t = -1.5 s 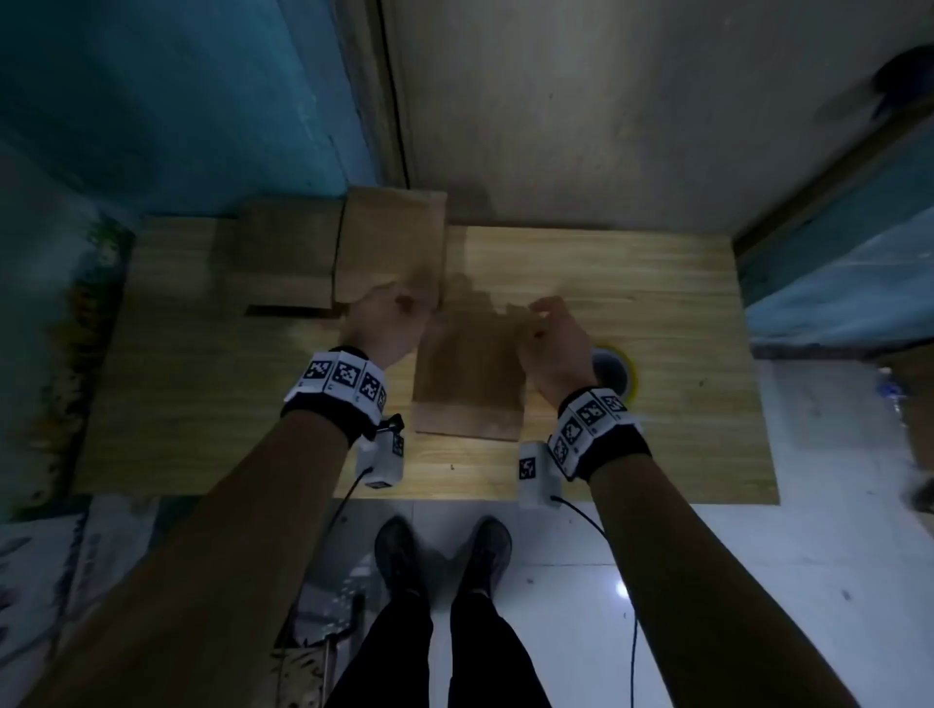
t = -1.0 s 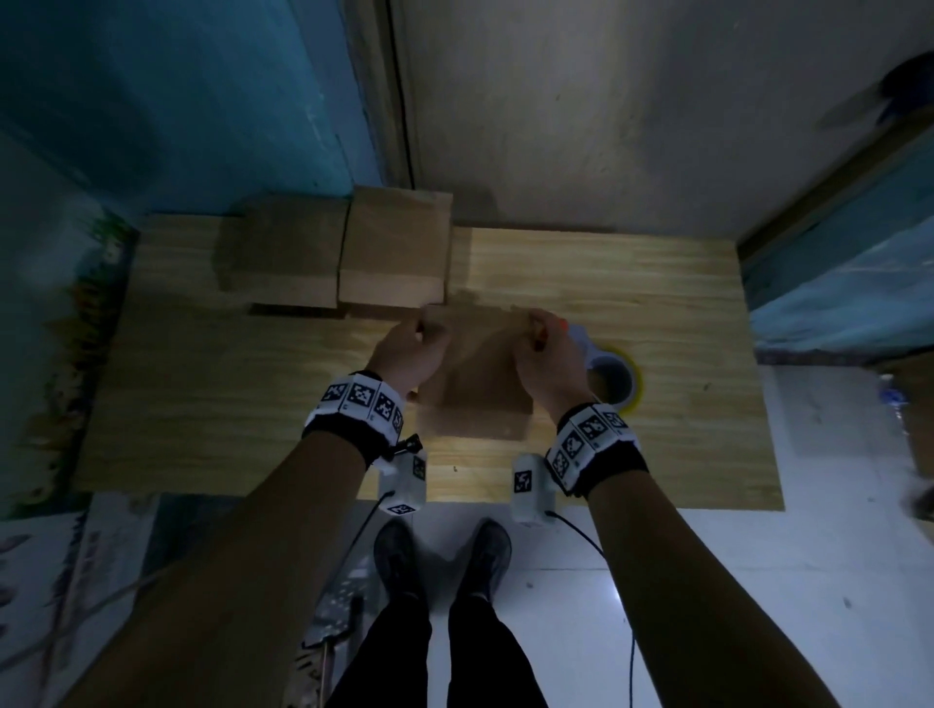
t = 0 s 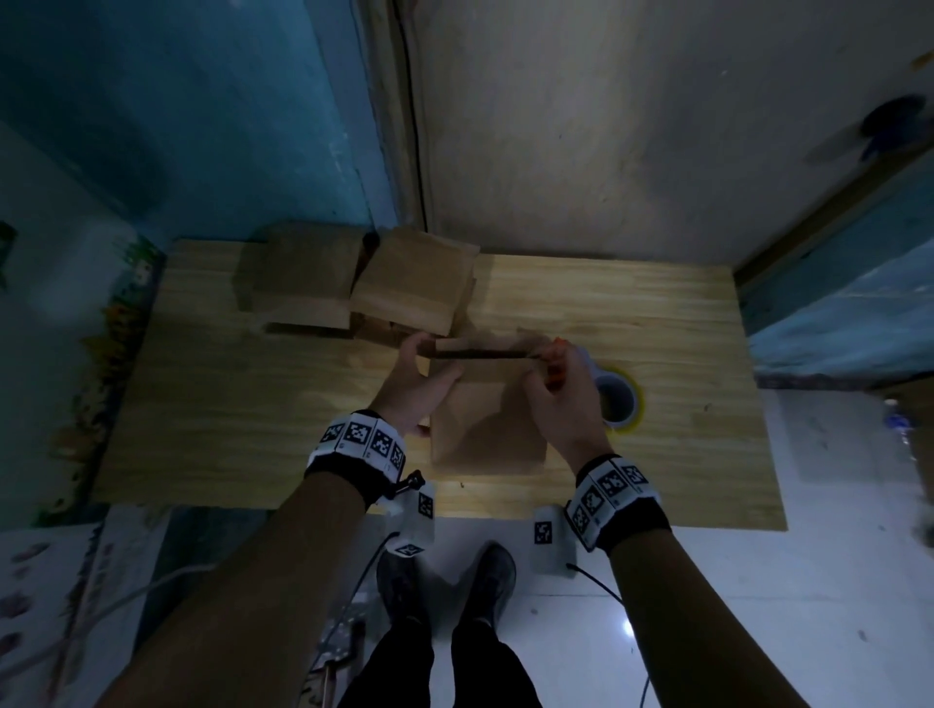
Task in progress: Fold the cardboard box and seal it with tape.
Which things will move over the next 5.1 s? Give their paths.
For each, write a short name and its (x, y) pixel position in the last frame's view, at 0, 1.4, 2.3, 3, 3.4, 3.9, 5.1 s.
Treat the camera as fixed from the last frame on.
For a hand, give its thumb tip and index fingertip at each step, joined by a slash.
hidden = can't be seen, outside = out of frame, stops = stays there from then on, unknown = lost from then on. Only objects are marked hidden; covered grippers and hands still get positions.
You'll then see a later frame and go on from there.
small brown cardboard box: (487, 406) (489, 418) (492, 423) (496, 425) (495, 426) (493, 441) (494, 446)
orange tape dispenser with tape roll: (601, 390) (601, 390) (601, 390) (587, 389) (594, 374) (495, 438) (462, 429)
left hand: (463, 363)/(433, 335) (471, 418)/(459, 386) (474, 412)/(453, 401) (472, 415)/(452, 405) (473, 415)/(454, 407) (463, 417)/(458, 399) (460, 427)/(455, 412)
right hand: (528, 372)/(531, 357) (522, 420)/(537, 395) (523, 436)/(533, 416) (570, 406)/(589, 395) (595, 390)/(602, 389) (503, 391)/(545, 416) (477, 385)/(510, 412)

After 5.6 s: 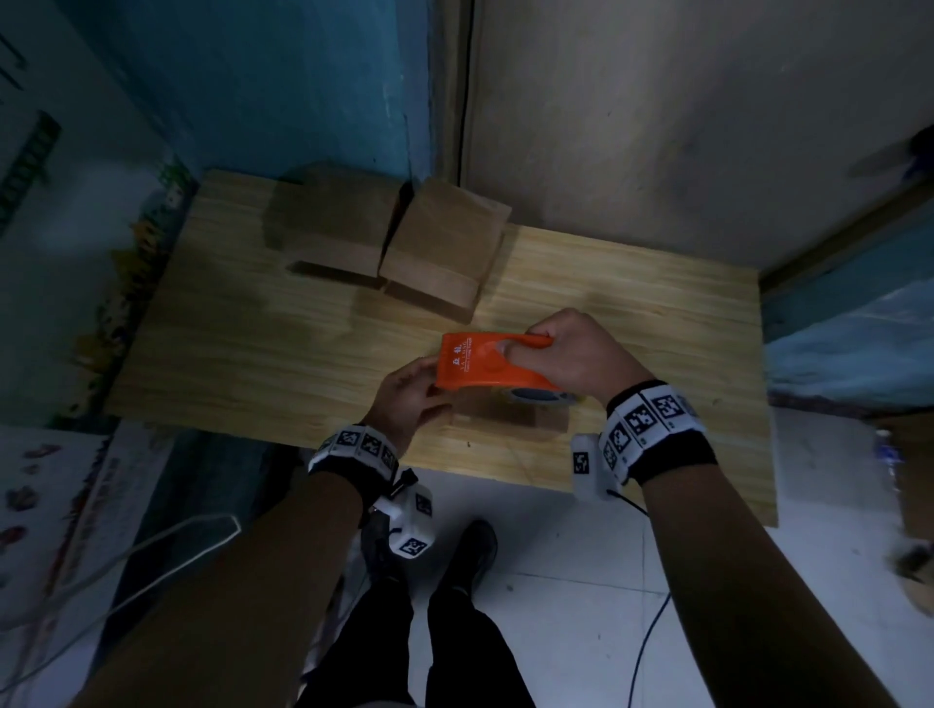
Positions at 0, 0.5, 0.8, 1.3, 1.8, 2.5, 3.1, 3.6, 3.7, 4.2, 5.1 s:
left hand: (443, 366)/(458, 367) (446, 353)/(460, 374) (454, 372)/(464, 380) (459, 378)/(470, 385) (459, 373)/(467, 385) (455, 397)/(474, 393) (460, 396)/(472, 401) (463, 387)/(472, 394) (464, 388)/(472, 395) (471, 385)/(476, 373) (489, 399)/(492, 390)
right hand: (501, 343)/(536, 371) (493, 347)/(532, 374) (495, 346)/(531, 371) (508, 350)/(529, 378) (525, 329)/(528, 359) (525, 332)/(555, 358) (510, 345)/(548, 372) (516, 346)/(543, 380) (516, 342)/(541, 376) (519, 339)/(543, 371) (521, 338)/(550, 371)

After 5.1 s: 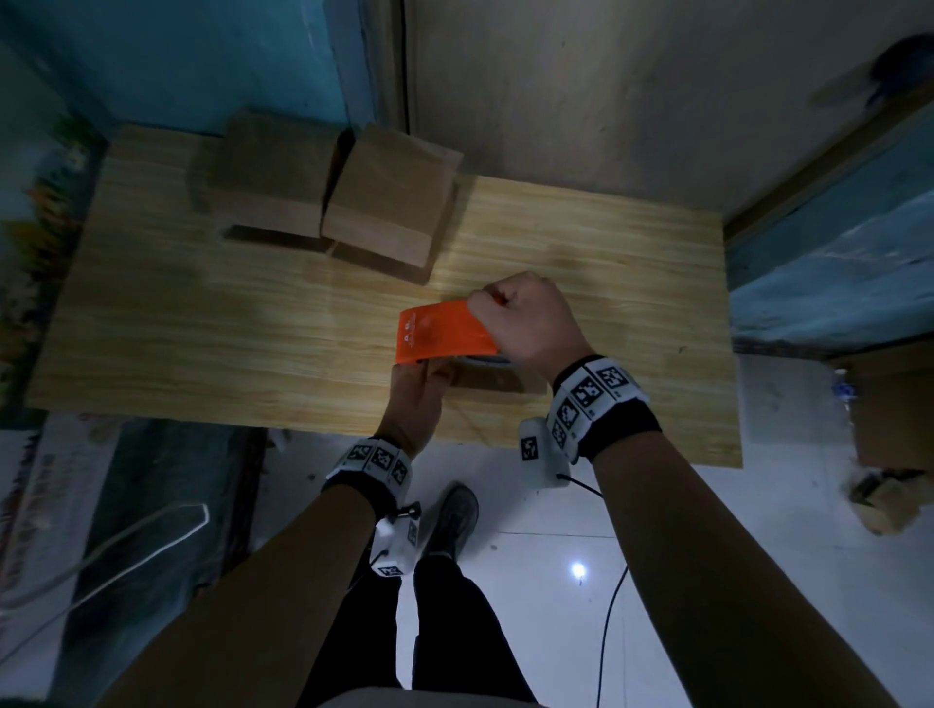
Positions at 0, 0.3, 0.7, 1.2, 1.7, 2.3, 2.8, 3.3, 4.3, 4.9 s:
small brown cardboard box: (482, 377) (482, 374) (485, 374) (495, 379) (498, 378) (492, 358) (500, 358) (505, 360) stops
orange tape dispenser with tape roll: (454, 331) (453, 331) (456, 334) (483, 337) (512, 337) (572, 350) (604, 361) (637, 367) (664, 387) (678, 395)
left hand: (445, 361)/(449, 352) (477, 374)/(460, 350) (469, 367)/(451, 347) (473, 367)/(460, 363) (479, 359)/(446, 308) (478, 364)/(441, 310) (480, 365)/(448, 311) (479, 366)/(448, 315) (484, 367)/(457, 315) (486, 369)/(459, 319)
right hand: (470, 291)/(504, 325) (470, 290)/(503, 324) (455, 306)/(507, 324) (487, 306)/(542, 327) (526, 307)/(577, 338) (592, 322)/(607, 355) (627, 335)/(625, 361) (667, 344)/(666, 370) (662, 374)/(686, 400) (679, 388)/(699, 400)

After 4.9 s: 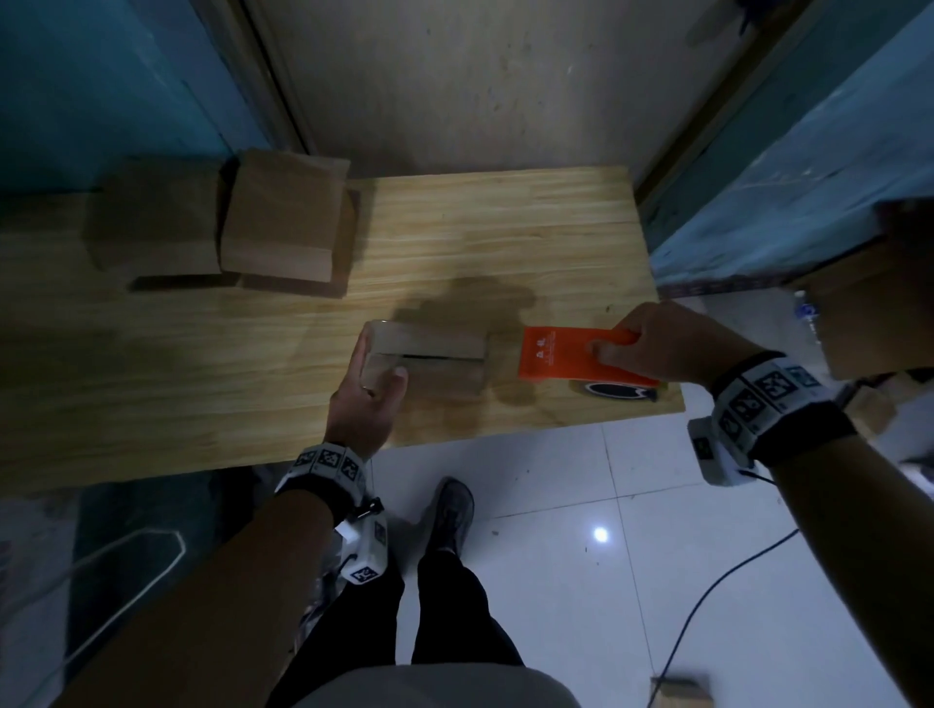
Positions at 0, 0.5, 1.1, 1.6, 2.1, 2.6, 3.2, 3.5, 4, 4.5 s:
small brown cardboard box: (426, 359) (426, 359) (426, 359) (427, 360) (434, 357) (433, 360) (437, 357) (440, 358) (446, 356) (449, 358)
orange tape dispenser with tape roll: (587, 358) (585, 361) (563, 368) (550, 364) (550, 363) (546, 362) (558, 362) stops
left hand: (401, 370)/(366, 326) (399, 368)/(365, 325) (399, 369)/(363, 324) (402, 373)/(367, 325) (406, 379)/(374, 318) (386, 348)/(377, 325) (385, 347)/(377, 306) (391, 353)/(378, 312) (402, 354)/(386, 307) (401, 369)/(438, 321)
right hand: (583, 351)/(610, 358) (577, 350)/(616, 365) (555, 357)/(594, 373) (537, 353)/(583, 364) (534, 350)/(578, 360) (534, 349)/(576, 361) (547, 349)/(588, 369) (547, 351)/(589, 369) stops

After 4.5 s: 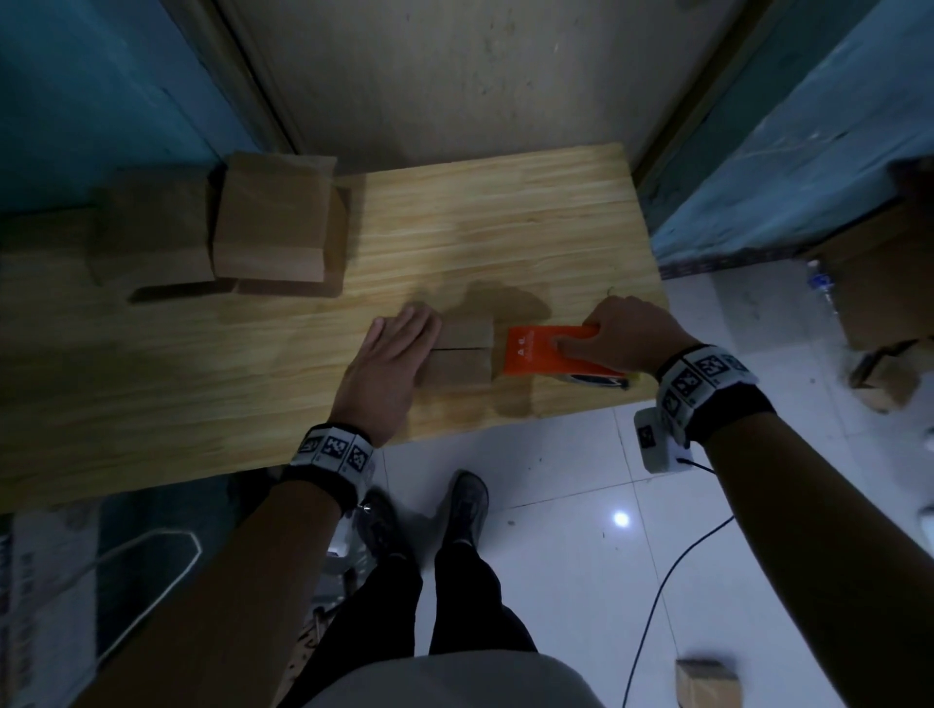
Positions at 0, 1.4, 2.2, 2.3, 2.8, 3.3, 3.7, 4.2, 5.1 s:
small brown cardboard box: (445, 350) (418, 364) (412, 364) (411, 362) (411, 363) (401, 363) (401, 358) stops
orange tape dispenser with tape roll: (560, 353) (539, 356) (549, 318) (531, 310) (511, 307) stops
left hand: (397, 364)/(432, 314) (489, 397)/(460, 325) (487, 390)/(466, 312) (488, 390)/(465, 313) (469, 408)/(463, 311) (444, 371)/(437, 299) (453, 371)/(437, 296) (346, 341)/(311, 313) (329, 329)/(330, 342)
right hand: (551, 339)/(594, 355) (523, 341)/(570, 340) (542, 308)/(582, 322) (531, 307)/(560, 309) (504, 329)/(520, 314) (440, 363)/(460, 314) (449, 349)/(456, 315) (439, 347)/(445, 321) (432, 339)/(433, 314)

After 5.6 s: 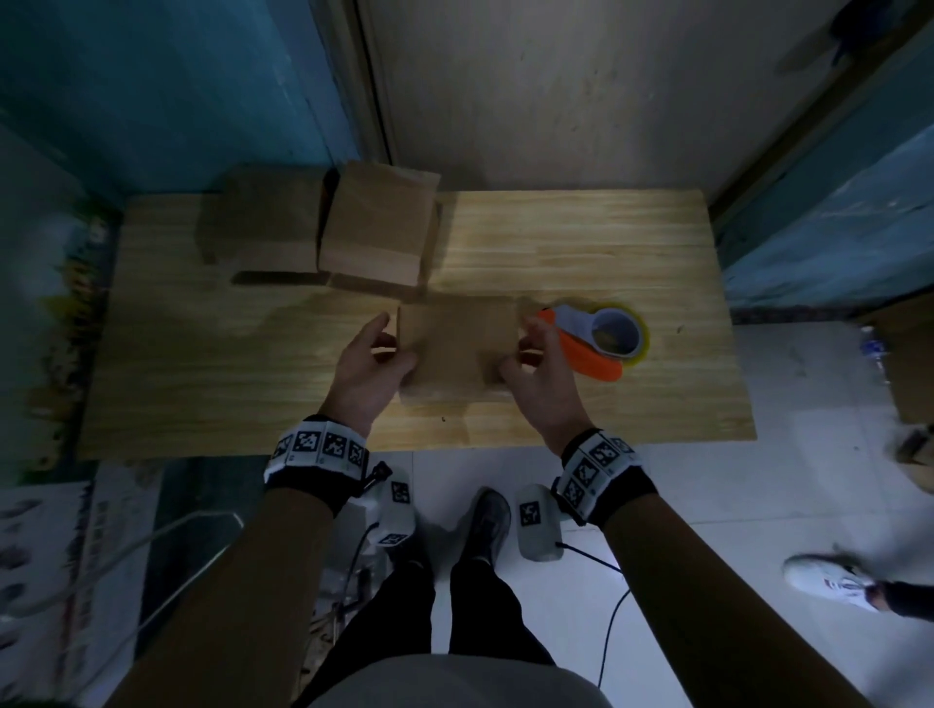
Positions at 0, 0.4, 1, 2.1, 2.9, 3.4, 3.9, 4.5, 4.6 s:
small brown cardboard box: (458, 347) (452, 330) (454, 349) (464, 347) (462, 345) (457, 362) (462, 362) (449, 364) (451, 366)
orange tape dispenser with tape roll: (594, 339) (594, 339) (594, 339) (572, 328) (514, 280) (422, 319) stops
left hand: (412, 348)/(388, 313) (399, 320)/(397, 336) (425, 350)/(396, 342) (432, 334)/(420, 324) (432, 334)/(420, 323) (431, 343)/(414, 352) (433, 335)/(420, 347) (389, 333)/(401, 334) (389, 333)/(401, 333)
right hand: (500, 356)/(518, 323) (489, 350)/(504, 337) (480, 361)/(511, 355) (552, 335)/(598, 319) (516, 288)/(542, 301) (419, 315)/(461, 335) (414, 307)/(468, 324) (402, 306)/(455, 320) (405, 305)/(458, 321)

